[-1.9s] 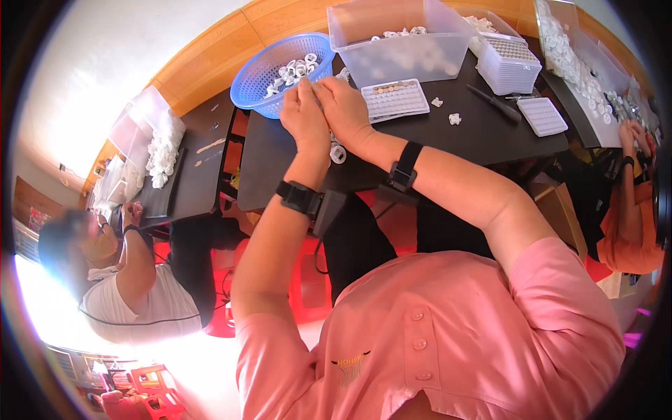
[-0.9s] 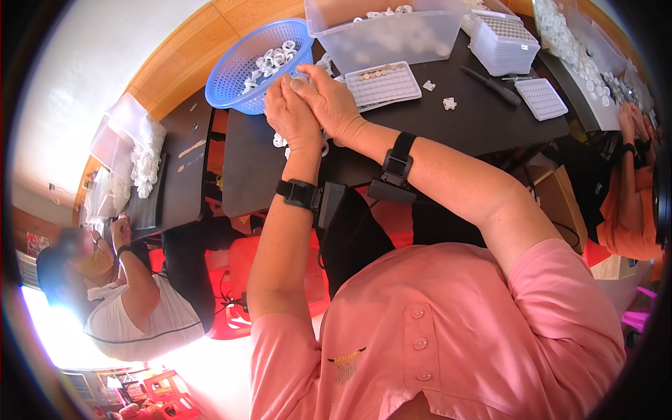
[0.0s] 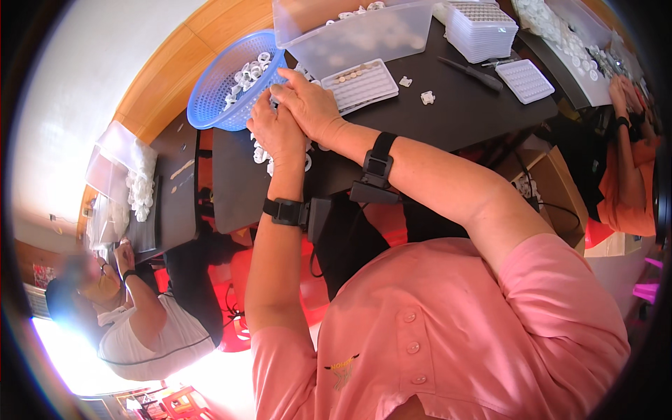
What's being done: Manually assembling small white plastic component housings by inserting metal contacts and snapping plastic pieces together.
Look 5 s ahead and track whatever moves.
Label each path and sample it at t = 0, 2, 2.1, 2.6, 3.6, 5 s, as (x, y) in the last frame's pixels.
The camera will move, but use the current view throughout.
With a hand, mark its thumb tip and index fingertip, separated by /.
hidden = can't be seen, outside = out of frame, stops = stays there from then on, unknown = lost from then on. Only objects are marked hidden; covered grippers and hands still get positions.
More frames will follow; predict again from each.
white plastic battery tray: (359, 85) (365, 88) (366, 86) (375, 86) (422, 106) (369, 80)
left hand: (284, 96)/(272, 88) (360, 156)/(355, 136) (361, 157)/(355, 137) (355, 115)/(351, 119) (381, 124)/(388, 119) (385, 135)/(381, 118)
right hand: (274, 90)/(283, 75) (390, 74)/(388, 62) (392, 69)/(388, 58) (403, 64)/(396, 54) (450, 87)/(438, 82) (397, 62)/(387, 57)

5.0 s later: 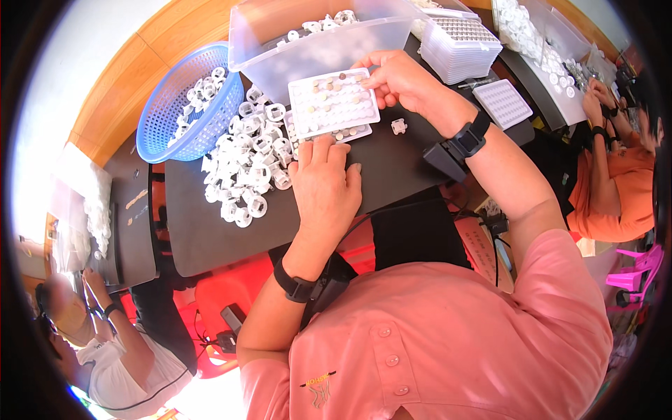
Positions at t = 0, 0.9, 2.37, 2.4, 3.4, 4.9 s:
white plastic battery tray: (333, 102) (325, 95) (316, 95) (316, 95) (509, 96) (501, 102)
left hand: (351, 169)/(346, 151) (327, 150)/(307, 108) (344, 184)/(342, 171) (345, 184)/(342, 172) (339, 191)/(335, 175) (335, 211)/(336, 203)
right hand: (366, 83)/(354, 76) (356, 78)/(345, 70) (354, 82)/(343, 69) (354, 81)/(343, 69) (517, 76)/(509, 67) (385, 141)/(378, 134)

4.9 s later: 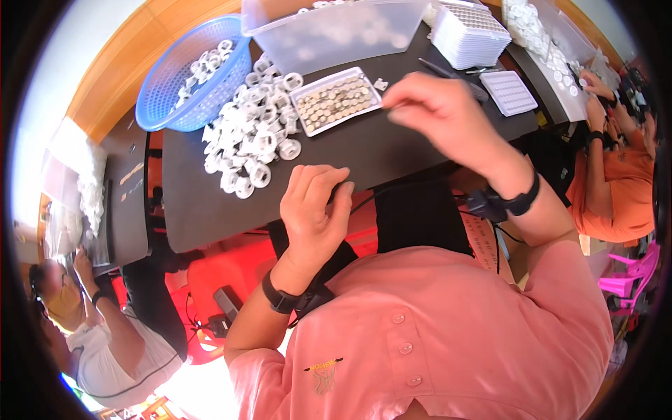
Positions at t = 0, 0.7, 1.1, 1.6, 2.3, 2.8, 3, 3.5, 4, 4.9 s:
round white plastic housing: hidden (266, 142) (311, 167) (332, 170) (319, 161) (317, 154) (319, 157) (318, 160) (319, 157) (322, 157)
small white plastic cover: (381, 84) (381, 84) (381, 84) (381, 84) (381, 84) (381, 85) (403, 87) stops
left hand: (343, 183)/(345, 174) (264, 185)/(260, 171) (292, 169)/(300, 145) (304, 160)/(327, 151) (299, 161)/(312, 151) (297, 161)/(311, 139) (301, 169)/(310, 142) (300, 173)/(312, 142) (295, 163)/(311, 141) (306, 163)/(317, 143)
right hand: (398, 113)/(391, 105) (280, 146)/(270, 132) (306, 192)/(316, 162) (338, 185)/(327, 153) (372, 140)/(375, 123) (397, 99)/(384, 85) (411, 95)/(401, 83) (373, 72)/(362, 77) (371, 71)/(363, 74) (339, 161)/(332, 151)

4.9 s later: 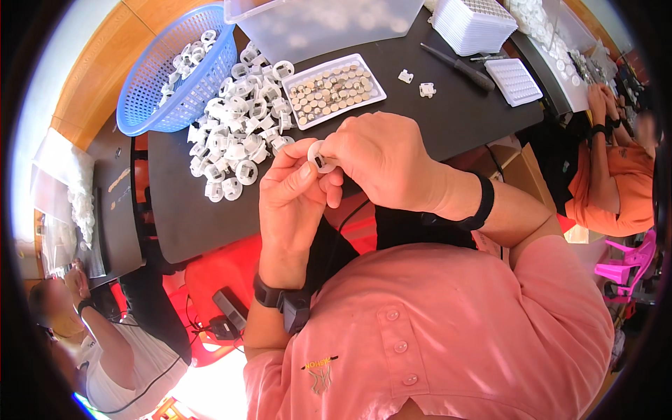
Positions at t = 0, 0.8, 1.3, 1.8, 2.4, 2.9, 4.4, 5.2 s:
round white plastic housing: (320, 156) (333, 164) (326, 162) (326, 160) (300, 138) (304, 136) (321, 144) (324, 141)
silver button cell battery: hidden hidden (366, 73) (364, 78) hidden hidden (323, 146) (326, 145)
left hand: (302, 164)/(314, 141) (320, 164)/(327, 147) (306, 168)/(319, 147) (303, 165)/(321, 146) (276, 146)/(296, 126) (280, 147)/(295, 125) (305, 145)/(320, 132) (309, 138)/(321, 125)
right hand: (340, 161)/(331, 152) (339, 156)/(349, 151) (369, 80)/(359, 75) (367, 76)/(365, 67) (318, 232)/(316, 227) (320, 231)/(318, 222) (335, 140)/(339, 140) (335, 142)/(339, 142)

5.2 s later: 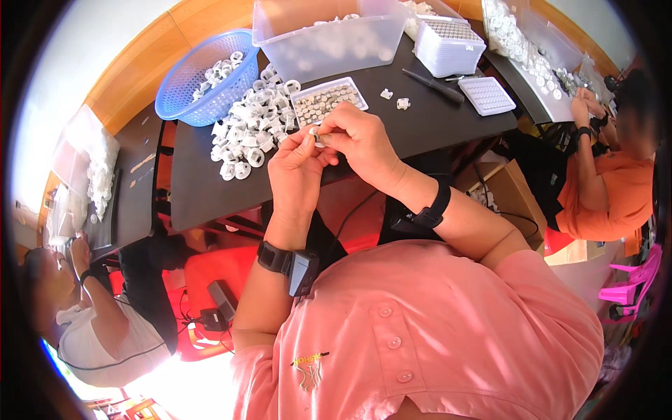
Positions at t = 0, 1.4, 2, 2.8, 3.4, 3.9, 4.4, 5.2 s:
round white plastic housing: (317, 136) (328, 143) (324, 142) (332, 137) stops
left hand: (306, 134)/(317, 127) (320, 146)/(322, 136) (326, 152)/(324, 129) (341, 147)/(333, 120) (341, 144)/(332, 121) (344, 146)/(335, 123) (341, 149)/(338, 124) (324, 145)/(327, 128)
right hand: (325, 137)/(327, 136) (331, 138)/(334, 137) (334, 141)/(337, 139) (345, 136)/(347, 132) (342, 135)/(345, 130) (343, 136)/(349, 135) (346, 139)/(348, 139) (401, 90)/(400, 86)

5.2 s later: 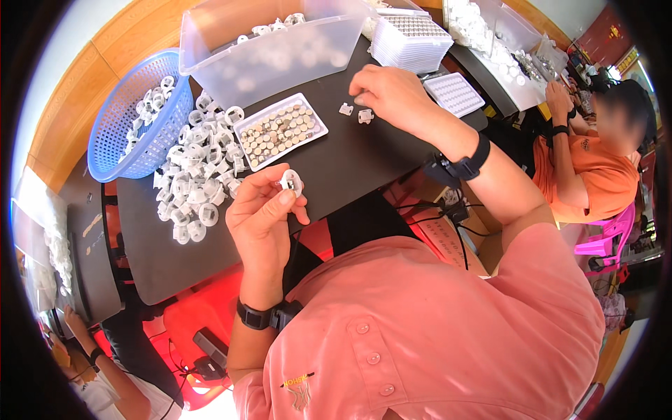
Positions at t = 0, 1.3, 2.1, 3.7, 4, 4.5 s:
round white plastic housing: (292, 183) (269, 177) (267, 178) (273, 183) (275, 183) (269, 181)
small white plastic cover: (346, 109) hidden (280, 170) (281, 180) (280, 180) (273, 178)
left hand: (284, 191)/(283, 167) (253, 188)/(262, 163) (253, 184)/(262, 160) (260, 186)/(267, 165) (259, 190)/(268, 169) (251, 182)/(263, 167)
right hand: (361, 99)/(359, 95) (371, 195)/(371, 190) (279, 162)/(273, 163) (283, 172)/(282, 179) (277, 177)/(274, 172) (270, 180)/(265, 181)

